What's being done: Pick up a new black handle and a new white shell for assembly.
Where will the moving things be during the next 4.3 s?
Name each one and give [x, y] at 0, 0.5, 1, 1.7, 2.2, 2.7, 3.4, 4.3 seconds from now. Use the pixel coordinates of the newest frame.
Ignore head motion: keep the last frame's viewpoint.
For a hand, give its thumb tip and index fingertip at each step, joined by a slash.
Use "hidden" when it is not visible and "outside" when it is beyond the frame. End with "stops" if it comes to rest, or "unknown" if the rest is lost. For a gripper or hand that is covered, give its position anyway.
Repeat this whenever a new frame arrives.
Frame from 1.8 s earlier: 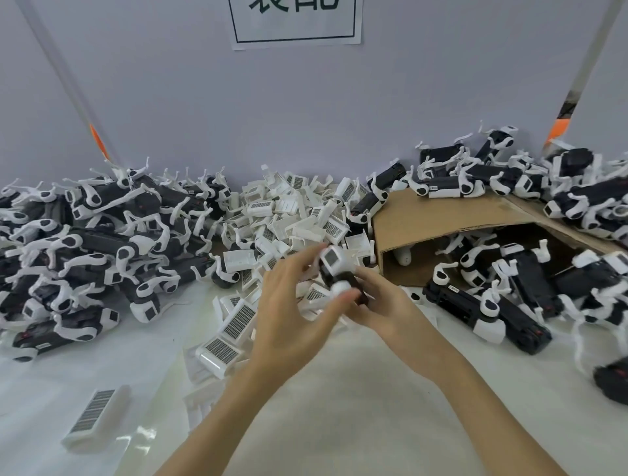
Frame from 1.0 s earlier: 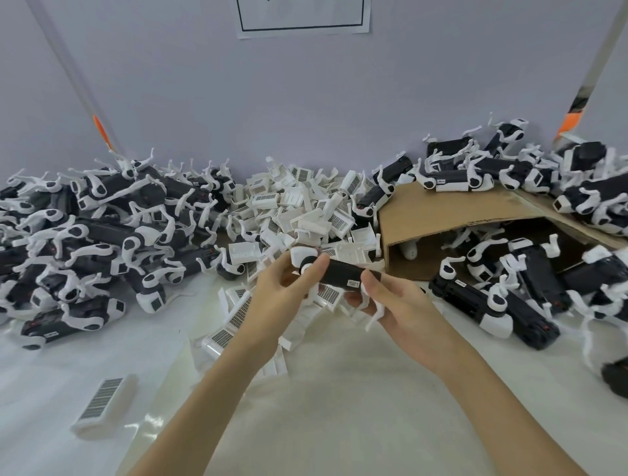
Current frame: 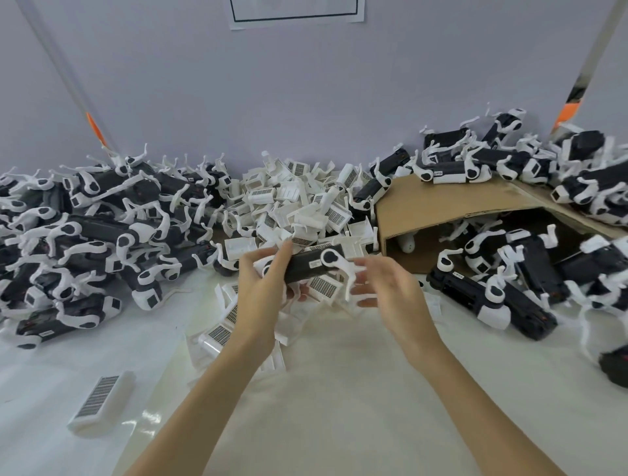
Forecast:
black handle with white legs: [306, 264] [300, 263] [318, 274] [342, 306] [340, 307] [335, 308] [336, 308] [327, 304]
white shell with barcode: hidden hidden hidden hidden [352, 283] [354, 288] [349, 283] [330, 289]
left hand: [291, 240]/[279, 249] [279, 239]/[274, 254] [301, 243]/[297, 255] [322, 259]/[327, 260] [319, 260]/[325, 262] [316, 259]/[323, 263] [318, 258]/[323, 264] [311, 253]/[314, 274]
right hand: [365, 256]/[353, 264] [360, 265]/[371, 261] [360, 259]/[358, 253] [350, 272]/[336, 263] [342, 288]/[335, 269] [350, 298]/[327, 277] [353, 276]/[341, 275] [319, 317]/[315, 268]

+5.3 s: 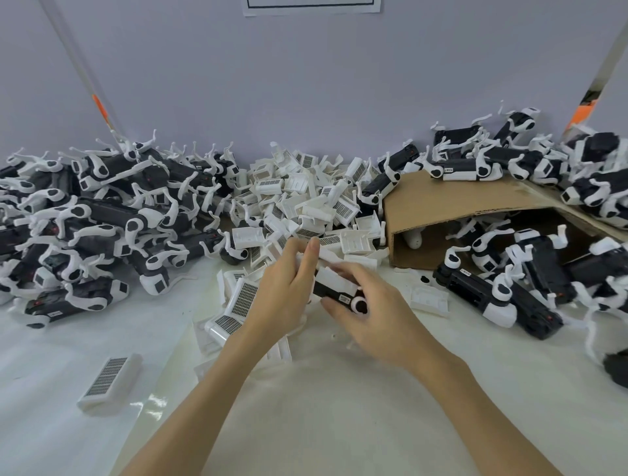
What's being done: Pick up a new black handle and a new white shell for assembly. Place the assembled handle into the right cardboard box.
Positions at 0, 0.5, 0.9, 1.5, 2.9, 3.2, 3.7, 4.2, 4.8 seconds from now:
black handle with white legs: [332, 290] [340, 274] [338, 278] [338, 278] [612, 180] stops
white shell with barcode: [336, 280] [346, 279] [343, 281] [345, 271] [619, 182] stops
black handle with white legs: [233, 251] [233, 251] [233, 251] [233, 251] [223, 243] [221, 248] [218, 248] [327, 247] [349, 256]
left hand: [316, 238]/[320, 257] [339, 259]/[326, 231] [344, 267]/[328, 247] [339, 256]/[323, 262] [221, 242]/[219, 234] [228, 256]/[224, 235] [217, 236]/[219, 241] [287, 235]/[294, 237] [329, 249]/[309, 225]
right hand: [323, 299]/[326, 268] [353, 274]/[348, 273] [349, 278]/[345, 280] [338, 296]/[339, 256] [386, 241]/[362, 246] [373, 248]/[353, 254] [373, 251]/[352, 257] [380, 241]/[359, 232] [379, 240]/[356, 235]

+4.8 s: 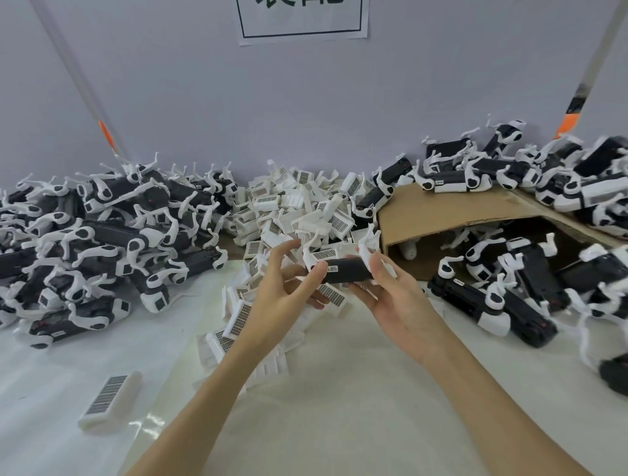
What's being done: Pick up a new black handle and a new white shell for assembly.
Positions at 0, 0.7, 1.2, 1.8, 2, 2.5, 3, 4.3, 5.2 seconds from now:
black handle with white legs: [341, 270] [333, 283] [337, 281] [346, 268] [347, 269] [339, 279] [332, 266] [336, 287] [321, 279]
left hand: [322, 263]/[303, 240] [307, 264]/[315, 248] [293, 242]/[316, 234] [322, 270]/[321, 255] [334, 280]/[332, 258] [346, 303]/[338, 261] [331, 284]/[329, 256] [329, 308]/[328, 260] [314, 261]/[302, 247]
right hand: [369, 253]/[349, 248] [379, 254]/[324, 301] [358, 273]/[330, 287] [368, 259]/[360, 250] [369, 260]/[361, 245] [347, 274]/[378, 227] [337, 284]/[335, 255] [339, 302]/[349, 259] [343, 279]/[354, 246]

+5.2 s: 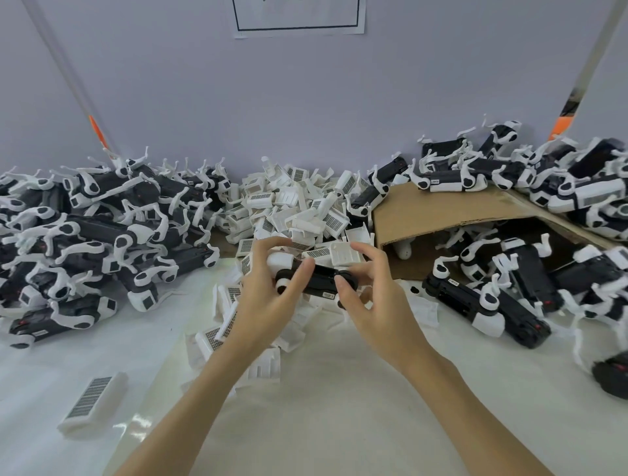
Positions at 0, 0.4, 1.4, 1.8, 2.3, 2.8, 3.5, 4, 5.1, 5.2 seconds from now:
black handle with white legs: [314, 278] [308, 280] [328, 298] [328, 300] [330, 303] [323, 301] [334, 286] [332, 277] [323, 284] [321, 283]
white shell with barcode: hidden hidden [353, 273] [367, 276] [348, 271] [322, 289] [337, 278] [335, 270] [329, 288] [328, 287]
left hand: [307, 259]/[295, 245] [288, 241]/[285, 257] [315, 258]/[311, 271] [316, 260]/[311, 271] [315, 258]/[314, 271] [292, 254]/[305, 271] [335, 292]/[334, 266] [331, 280]/[328, 257] [332, 292]/[316, 274] [328, 292]/[314, 274]
right hand: [337, 278]/[349, 244] [331, 283]/[331, 259] [351, 264]/[353, 256] [345, 264]/[357, 263] [356, 260]/[335, 251] [313, 317]/[314, 267] [329, 301]/[346, 274] [326, 291]/[340, 251] [326, 295]/[329, 273] [325, 294]/[327, 273]

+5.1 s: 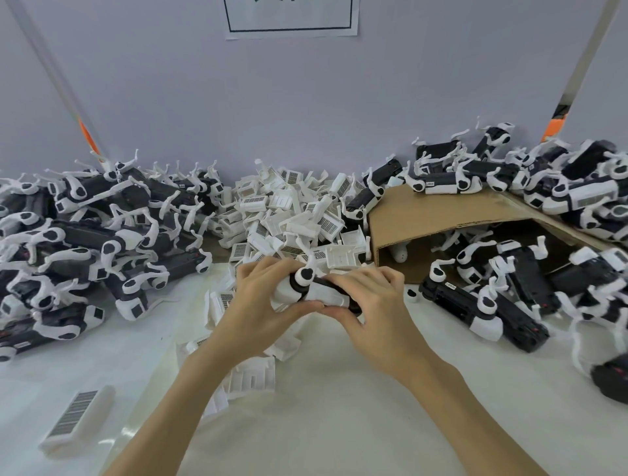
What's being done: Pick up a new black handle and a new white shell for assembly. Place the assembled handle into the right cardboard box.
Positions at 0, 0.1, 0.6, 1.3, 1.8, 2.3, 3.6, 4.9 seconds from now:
black handle with white legs: [319, 291] [317, 290] [328, 306] [326, 285] [329, 281] [320, 271] [465, 172] [465, 172]
white shell with barcode: [325, 294] [324, 293] [335, 299] [337, 287] [339, 278] [324, 266] hidden hidden
black handle with white legs: [173, 267] [173, 267] [173, 267] [173, 267] [173, 267] [173, 267] [173, 267] [173, 281]
left hand: [327, 298]/[311, 280] [324, 298]/[309, 279] [333, 296]/[316, 274] [340, 292]/[328, 271] [291, 250]/[317, 269] [308, 264]/[304, 250] [287, 278]/[285, 277] [183, 308]/[167, 291]
right hand: [321, 302]/[325, 278] [320, 300]/[322, 279] [340, 277]/[327, 278] [333, 307]/[327, 269] [328, 294]/[325, 267] [333, 283]/[335, 256] [369, 261]/[355, 264] [334, 302]/[323, 313]

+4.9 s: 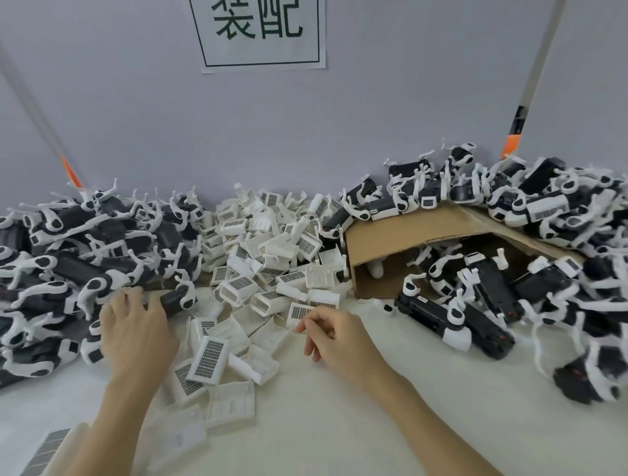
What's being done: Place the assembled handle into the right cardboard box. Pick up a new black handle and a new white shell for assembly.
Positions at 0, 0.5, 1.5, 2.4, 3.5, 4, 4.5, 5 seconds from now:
black handle with white legs: [152, 309] [200, 282] [286, 302] [277, 296] [282, 297] [274, 299] [271, 305] [277, 303]
left hand: [163, 336]/[146, 320] [213, 298]/[210, 273] [275, 280]/[284, 288] [301, 306]/[272, 272] [240, 266]/[285, 282] [261, 283]/[263, 272] [264, 273]/[269, 278] [268, 272]/[274, 283]
right hand: [312, 321]/[301, 333] [304, 311]/[298, 301] [305, 279]/[295, 293] [312, 294]/[295, 313] [304, 303]/[309, 267] [315, 283]/[298, 288] [309, 289]/[295, 291] [316, 283]/[299, 299]

